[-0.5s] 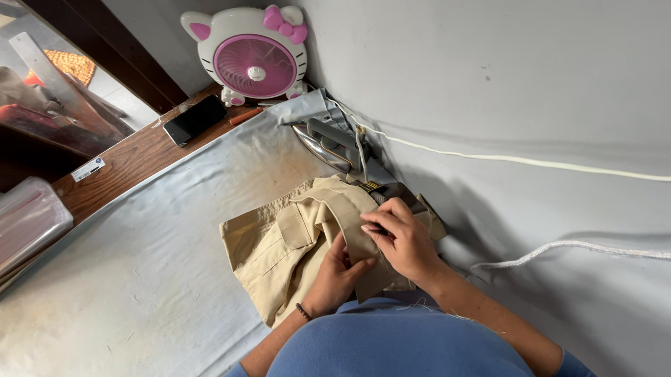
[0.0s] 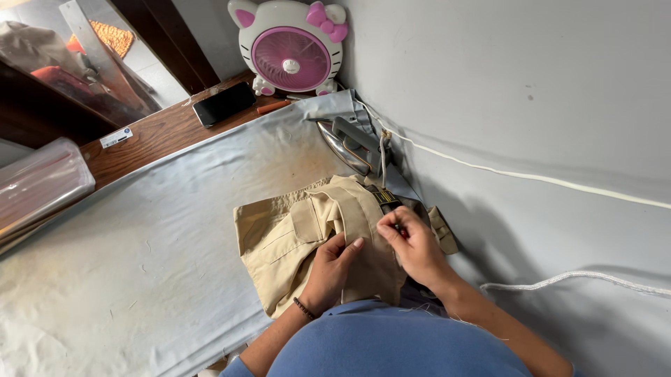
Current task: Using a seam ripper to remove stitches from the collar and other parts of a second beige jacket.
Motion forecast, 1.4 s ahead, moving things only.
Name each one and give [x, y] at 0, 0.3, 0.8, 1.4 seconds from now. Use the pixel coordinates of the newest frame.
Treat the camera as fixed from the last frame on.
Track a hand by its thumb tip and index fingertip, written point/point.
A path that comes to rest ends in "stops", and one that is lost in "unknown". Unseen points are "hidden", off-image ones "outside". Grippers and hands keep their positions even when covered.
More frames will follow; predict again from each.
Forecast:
beige jacket: [325, 243] [324, 243] [324, 242] [263, 243]
small dark seam ripper: [397, 226] [388, 235] [377, 233] hidden
left hand: [365, 245]/[368, 245] [362, 244]/[367, 242] [353, 245]/[358, 241] [60, 240]/[38, 223]
right hand: [382, 230]/[382, 234] [390, 249]/[389, 232] [382, 241]/[380, 236] [372, 254]/[377, 223]

